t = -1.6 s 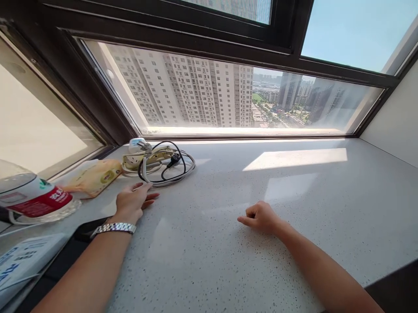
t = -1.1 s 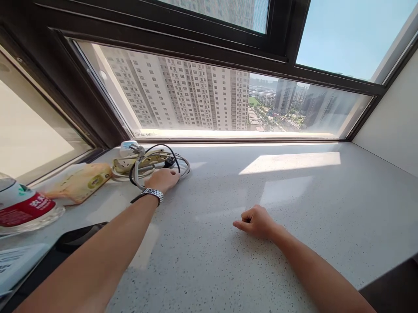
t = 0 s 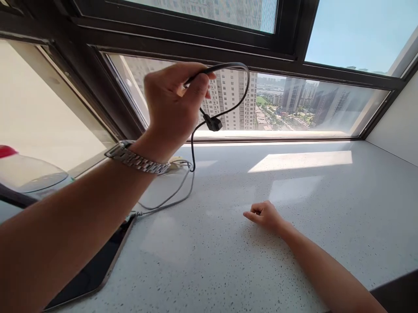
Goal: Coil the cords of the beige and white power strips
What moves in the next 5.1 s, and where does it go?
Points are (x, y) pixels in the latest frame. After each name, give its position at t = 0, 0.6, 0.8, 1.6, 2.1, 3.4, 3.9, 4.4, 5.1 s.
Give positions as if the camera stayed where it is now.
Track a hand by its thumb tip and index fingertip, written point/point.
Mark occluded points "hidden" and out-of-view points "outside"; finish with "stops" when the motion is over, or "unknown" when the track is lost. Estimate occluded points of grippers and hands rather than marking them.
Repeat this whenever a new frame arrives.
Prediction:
beige power strip with black cord: (172, 164) (160, 164) (159, 164) (161, 162) (163, 161) (166, 158) (140, 145) (149, 161) (147, 172)
left hand: (199, 68)/(207, 76) (246, 207)/(253, 205) (227, 220)/(235, 206) (171, 186)/(171, 187) (178, 178)/(175, 176) (194, 157)/(186, 166) (148, 150)/(152, 157) (163, 163)/(166, 172) (191, 173)/(171, 188)
right hand: (244, 214)/(257, 220) (275, 194)/(256, 187) (260, 199)/(247, 202) (260, 193)/(254, 204) (276, 181)/(276, 187) (272, 182)/(273, 190) (273, 183)/(272, 190) (272, 183)/(273, 191) (278, 181)/(276, 187)

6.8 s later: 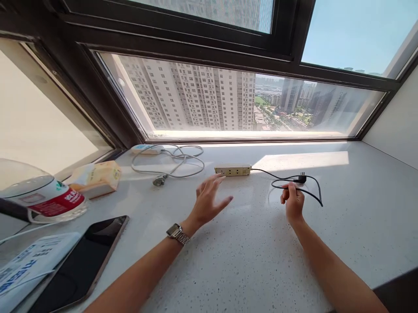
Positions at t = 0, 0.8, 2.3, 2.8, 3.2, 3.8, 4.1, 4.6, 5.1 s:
beige power strip with black cord: (233, 171) (231, 171) (231, 171) (230, 169) (230, 165) (231, 163) (230, 164) (266, 188) (271, 194)
left hand: (230, 195)/(226, 177) (253, 265)/(234, 266) (160, 193)/(153, 202) (237, 228)/(221, 242) (243, 248)/(242, 241) (248, 260)/(250, 246) (220, 224)/(225, 234) unknown
right hand: (292, 182)/(284, 191) (245, 209)/(260, 224) (261, 239)/(268, 238) (254, 248)/(263, 245) (248, 233)/(256, 238) (246, 233)/(254, 238) (244, 229)/(259, 234) (254, 213)/(272, 216) (252, 220)/(255, 225)

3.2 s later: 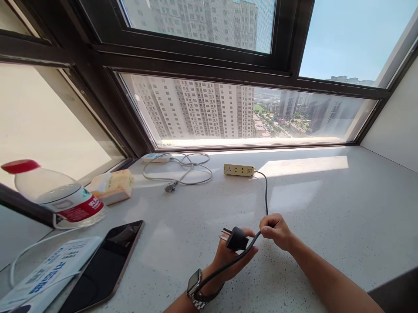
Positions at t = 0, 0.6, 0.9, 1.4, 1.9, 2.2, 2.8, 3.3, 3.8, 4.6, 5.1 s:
beige power strip with black cord: (239, 170) (240, 169) (241, 170) (272, 192) (277, 197) (276, 200) (282, 204) (282, 209) (287, 217) (279, 222) (282, 234)
left hand: (255, 247)/(253, 240) (260, 257)/(260, 246) (238, 220)/(241, 231) unknown
right hand: (259, 232)/(265, 238) (257, 232)/(263, 239) (255, 229)/(267, 235) (262, 216)/(278, 219) (261, 222)/(263, 227) (279, 221)/(267, 203) (287, 221)/(272, 208) (282, 222)/(279, 201) (291, 211)/(280, 199) (283, 205)/(273, 201) (288, 214)/(271, 216)

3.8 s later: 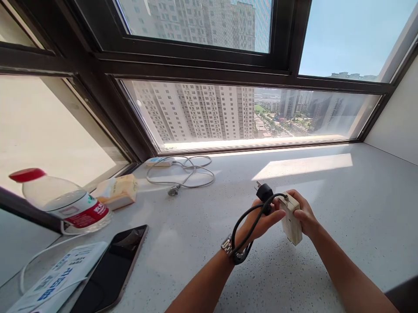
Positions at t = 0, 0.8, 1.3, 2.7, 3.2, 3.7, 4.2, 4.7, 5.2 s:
beige power strip with black cord: (291, 219) (283, 223) (288, 235) (327, 194) (351, 195) (354, 193) (346, 183) (331, 174) (333, 174)
left hand: (285, 210)/(275, 215) (274, 195)/(276, 196) (279, 201)/(286, 201) (265, 201)/(264, 206) (266, 203)/(265, 208) stops
right hand: (295, 212)/(283, 200) (286, 206)/(276, 203) (291, 216)/(274, 218) (331, 179)/(330, 185) (359, 181)/(369, 185) (343, 197)/(360, 193) (341, 193)/(341, 187) (336, 182)/(333, 178) (343, 177)/(350, 174)

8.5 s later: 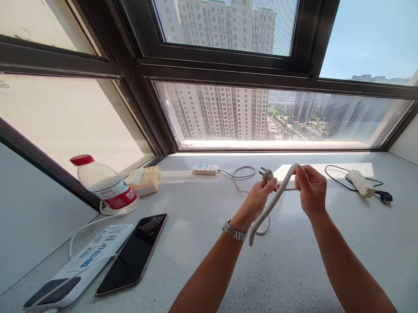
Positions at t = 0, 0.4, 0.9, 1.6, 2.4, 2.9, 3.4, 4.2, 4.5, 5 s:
white power strip with gray cord: (205, 170) (201, 170) (214, 172) (201, 170) (201, 170) (219, 175) (277, 184) (284, 200) (274, 188) (271, 187)
right hand: (299, 168)/(293, 178) (390, 168)/(356, 187) (312, 165)/(321, 183) (302, 217)/(292, 215) (271, 198)/(259, 185) (264, 199)/(277, 204) (291, 177)/(300, 191) (332, 208)/(309, 229) (323, 216)/(302, 236) (269, 197)/(272, 185)

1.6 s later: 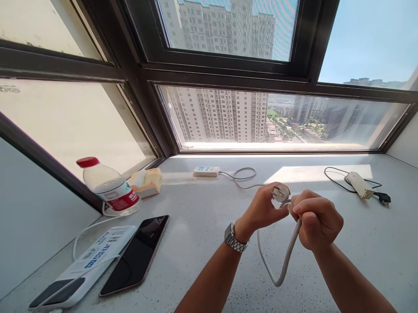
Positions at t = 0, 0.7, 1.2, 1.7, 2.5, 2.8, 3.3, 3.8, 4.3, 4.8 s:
white power strip with gray cord: (206, 171) (205, 171) (222, 176) (278, 185) (285, 201) (276, 189) (274, 187) (258, 196) (277, 184) (295, 195)
left hand: (290, 206)/(290, 201) (231, 162)/(233, 188) unknown
right hand: (303, 216)/(294, 214) (273, 198)/(260, 186) (265, 200)/(278, 205) (292, 179)/(300, 193) (331, 207)/(310, 227) (323, 215)/(303, 234) (270, 198)/(273, 186) (251, 208)/(256, 176) (280, 181)/(284, 185) (267, 201)/(273, 207)

